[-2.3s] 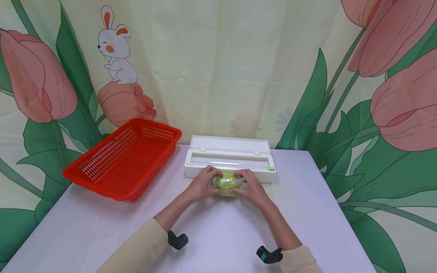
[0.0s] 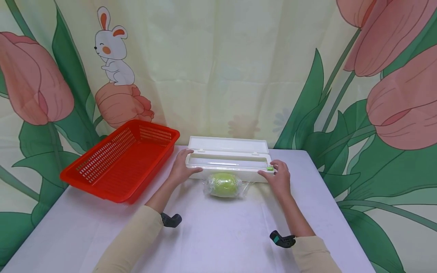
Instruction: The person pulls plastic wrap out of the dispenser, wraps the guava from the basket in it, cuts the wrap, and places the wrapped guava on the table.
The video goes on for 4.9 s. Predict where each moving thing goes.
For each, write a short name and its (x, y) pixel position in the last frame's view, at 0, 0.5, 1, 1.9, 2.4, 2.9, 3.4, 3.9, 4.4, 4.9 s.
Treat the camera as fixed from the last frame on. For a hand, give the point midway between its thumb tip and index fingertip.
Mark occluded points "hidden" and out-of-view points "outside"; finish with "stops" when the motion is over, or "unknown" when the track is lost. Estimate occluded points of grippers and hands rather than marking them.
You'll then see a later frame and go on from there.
green slide cutter: (270, 168) (268, 168) (264, 168) (243, 167) (233, 167) stops
left hand: (199, 161) (198, 161) (197, 160) (197, 160) (198, 160) (207, 159) (224, 164) (233, 166) (237, 168) (237, 168)
right hand: (268, 169) (268, 170) (266, 170) (254, 169) (245, 169) (255, 167) (262, 170) (258, 168) stops

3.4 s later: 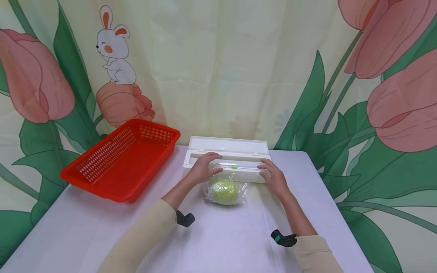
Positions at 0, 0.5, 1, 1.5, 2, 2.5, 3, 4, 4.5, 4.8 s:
green slide cutter: (234, 166) (234, 166) (235, 167) (235, 167) (234, 167) (232, 167) (231, 167) (223, 167) (209, 165) (202, 165)
left hand: (225, 164) (233, 167) (238, 168) (237, 168) (236, 168) (235, 168) (233, 168) (225, 167) (211, 166) (204, 165)

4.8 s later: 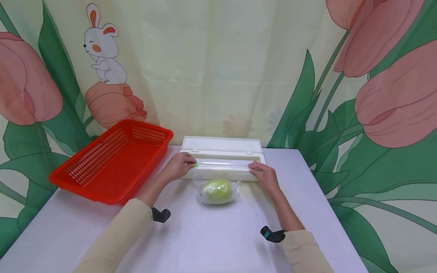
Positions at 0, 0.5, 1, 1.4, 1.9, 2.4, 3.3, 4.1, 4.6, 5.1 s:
green guava: (218, 191) (218, 191) (218, 191) (218, 191) (218, 191) (218, 191) (219, 196) (219, 189) (218, 182) (216, 182)
clear plastic wrap sheet: (219, 185) (219, 185) (219, 183) (219, 182) (220, 184) (221, 188) (219, 194) (220, 189) (220, 182) (218, 182)
green slide cutter: (196, 165) (181, 164) stops
left hand: (197, 165) (181, 164) (184, 165) (190, 168) (197, 176) (210, 187) (212, 183) (216, 177) (210, 167) (213, 169)
right hand: (252, 169) (254, 169) (252, 169) (252, 169) (254, 171) (235, 182) (230, 185) (224, 189) (223, 184) (222, 183)

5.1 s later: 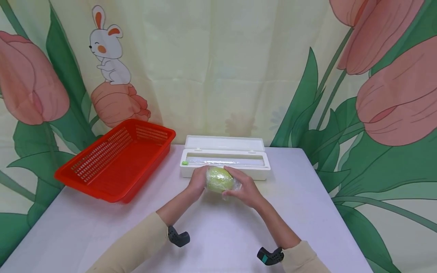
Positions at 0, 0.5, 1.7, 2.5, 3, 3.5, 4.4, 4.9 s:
clear plastic wrap sheet: (221, 180) (222, 180) (228, 183) (228, 179) (225, 173) (223, 170) (222, 172) (221, 176)
left hand: (216, 167) (218, 166) (227, 184) (229, 183) (230, 176) (228, 171) (221, 160) (213, 158)
right hand: (225, 181) (224, 181) (229, 178) (227, 177) (230, 172) (225, 178) (226, 174) (224, 178)

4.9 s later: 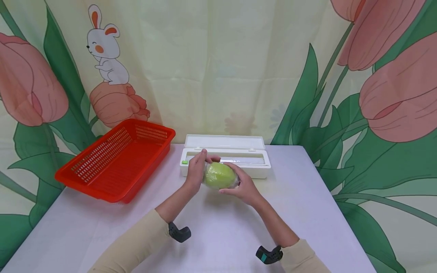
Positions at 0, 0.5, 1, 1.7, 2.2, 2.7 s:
left hand: (212, 157) (214, 157) (222, 163) (219, 161) (220, 158) (221, 167)
right hand: (224, 177) (224, 171) (234, 165) (233, 158) (233, 164) (235, 164)

